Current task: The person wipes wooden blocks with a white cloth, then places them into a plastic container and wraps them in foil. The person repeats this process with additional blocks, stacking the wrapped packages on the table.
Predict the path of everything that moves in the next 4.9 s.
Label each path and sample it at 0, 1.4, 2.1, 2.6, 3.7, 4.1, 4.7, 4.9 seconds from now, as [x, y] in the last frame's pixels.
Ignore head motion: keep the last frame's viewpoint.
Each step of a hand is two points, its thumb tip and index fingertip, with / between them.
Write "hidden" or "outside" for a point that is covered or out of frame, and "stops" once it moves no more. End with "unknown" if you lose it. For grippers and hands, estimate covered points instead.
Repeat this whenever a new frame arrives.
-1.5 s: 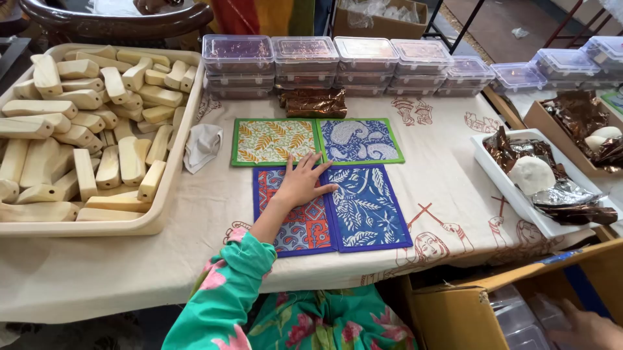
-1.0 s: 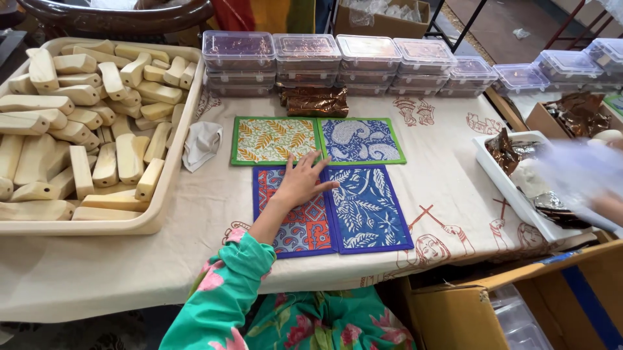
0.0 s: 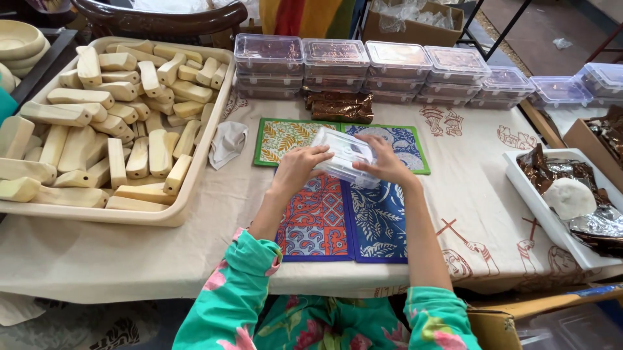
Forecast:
white wiping cloth: [228, 144] [224, 143] [347, 141] [352, 161] [354, 180] [315, 164] [338, 175] [315, 172]
left hand: [326, 173]/[332, 154] [272, 135]/[262, 132] [350, 137]/[347, 115] [331, 162]/[332, 142] [304, 145]/[306, 127] stops
right hand: [352, 167]/[361, 134] [360, 155]/[370, 132] [364, 150]/[370, 135] [384, 143]/[386, 132] [362, 175]/[353, 173] [315, 162]/[312, 158] [351, 178]/[343, 177] [319, 169]/[313, 167]

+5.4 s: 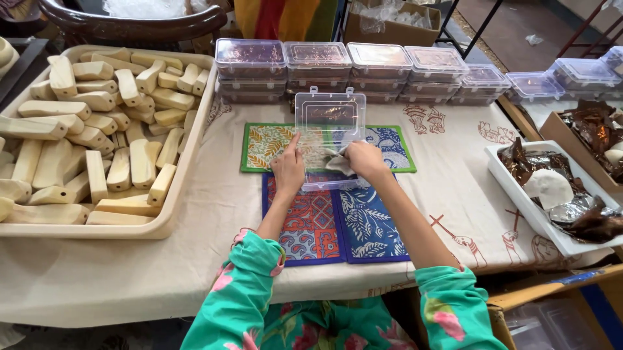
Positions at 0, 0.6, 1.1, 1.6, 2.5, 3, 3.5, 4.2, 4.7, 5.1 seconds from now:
white wiping cloth: [340, 163] [311, 182] [340, 157] [338, 145] [308, 153] [340, 165] [311, 161] [248, 116] [212, 155] [212, 155]
left hand: [299, 150]/[298, 133] [299, 151]/[299, 134] [302, 149]/[300, 131] [324, 143]/[316, 125] [306, 150]/[308, 144] [305, 151]/[308, 147] [304, 148]/[305, 142] [246, 118]/[240, 107] [296, 139]/[287, 126] [299, 145]/[292, 136]
right hand: [341, 160]/[346, 161] [314, 176]/[308, 172] [353, 161]/[348, 158] [338, 152]/[335, 144] [318, 167]/[311, 159] [350, 168]/[348, 165] [317, 167]/[312, 161] [320, 146]/[315, 140] [313, 164]/[304, 161] [384, 103]/[383, 91]

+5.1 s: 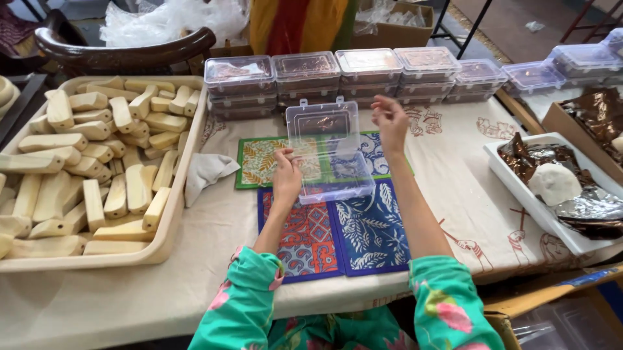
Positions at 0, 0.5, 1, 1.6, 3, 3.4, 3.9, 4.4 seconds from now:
clear hinged plastic box: [329, 161] [329, 162] [330, 162] [330, 166] [332, 192] stops
copper foil-wrapped packet: [322, 124] [322, 124] [326, 126] [380, 92] [330, 164] [330, 164] [332, 168] [335, 175]
left hand: [294, 159]/[287, 150] [294, 162]/[290, 148] [296, 165]/[292, 151] [302, 157]/[283, 146] [311, 156]/[313, 158] [313, 158]/[314, 158] [318, 161]/[318, 159] [325, 172]/[315, 164]
right hand: [378, 110]/[376, 98] [340, 134]/[346, 115] [334, 139]/[339, 116] [388, 110]/[406, 100] [362, 151]/[355, 138] [368, 146]/[352, 141] [362, 153]/[361, 135] [354, 164]/[353, 155]

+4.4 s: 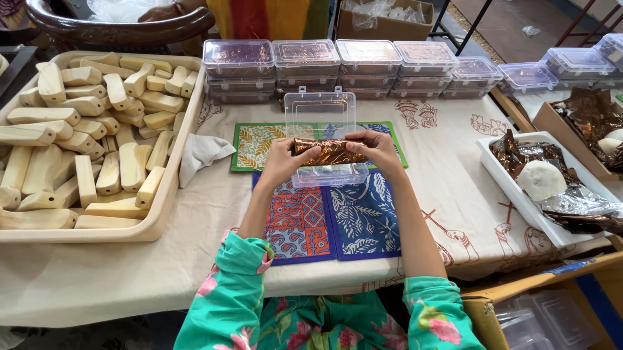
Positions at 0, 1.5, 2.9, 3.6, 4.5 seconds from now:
clear hinged plastic box: [326, 165] [326, 165] [326, 165] [329, 143] [330, 134]
copper foil-wrapped packet: [329, 152] [334, 173] [330, 174] [325, 169] [330, 154]
left hand: [318, 151]/[309, 145] [334, 191]/[327, 165] [329, 189]/[318, 144] [275, 114]/[276, 104] [304, 115]/[302, 89]
right hand: [348, 145]/[346, 136] [336, 164]/[341, 159] [339, 192]/[338, 166] stops

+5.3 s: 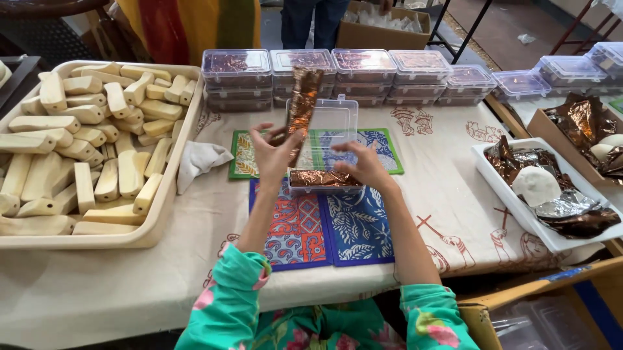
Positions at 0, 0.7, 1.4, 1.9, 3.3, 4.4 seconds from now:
copper foil-wrapped packet: [303, 109] [344, 143] [330, 130] [341, 137] [327, 157] [324, 162]
left hand: [300, 133]/[272, 124] [336, 167]/[312, 140] [322, 157]/[296, 136] [330, 162]/[307, 137] [317, 170]/[307, 140] [303, 163]/[304, 161]
right hand: [333, 171]/[331, 154] [354, 144]/[352, 127] [343, 150]/[346, 127] [344, 150]/[347, 136] [342, 171]/[339, 142] [351, 164]/[342, 148]

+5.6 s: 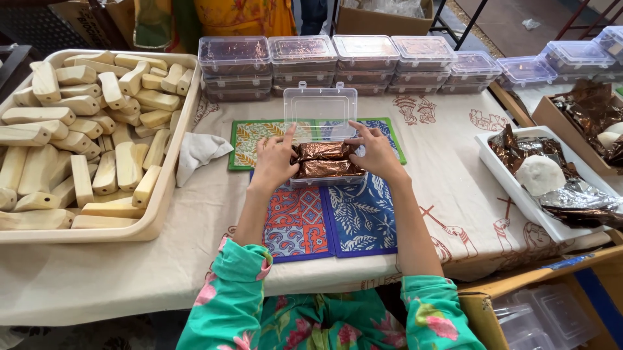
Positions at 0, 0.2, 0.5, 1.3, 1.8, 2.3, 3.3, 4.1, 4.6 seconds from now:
clear hinged plastic box: [324, 148] [324, 148] [324, 148] [324, 148] [324, 158] stops
left hand: [296, 165]/[295, 127] [293, 153]/[292, 118] [294, 157]/[298, 130] [277, 129]/[284, 130] [298, 148]/[291, 136] [300, 153]/[306, 138] [313, 191]/[308, 140] [314, 190]/[315, 146] [311, 191]/[310, 146]
right hand: [351, 156]/[347, 122] [354, 146]/[353, 123] [351, 149]/[347, 126] [368, 119]/[353, 119] [343, 141]/[342, 129] [334, 148]/[322, 141] [337, 198]/[319, 142] [348, 193]/[329, 141] [343, 188]/[325, 141]

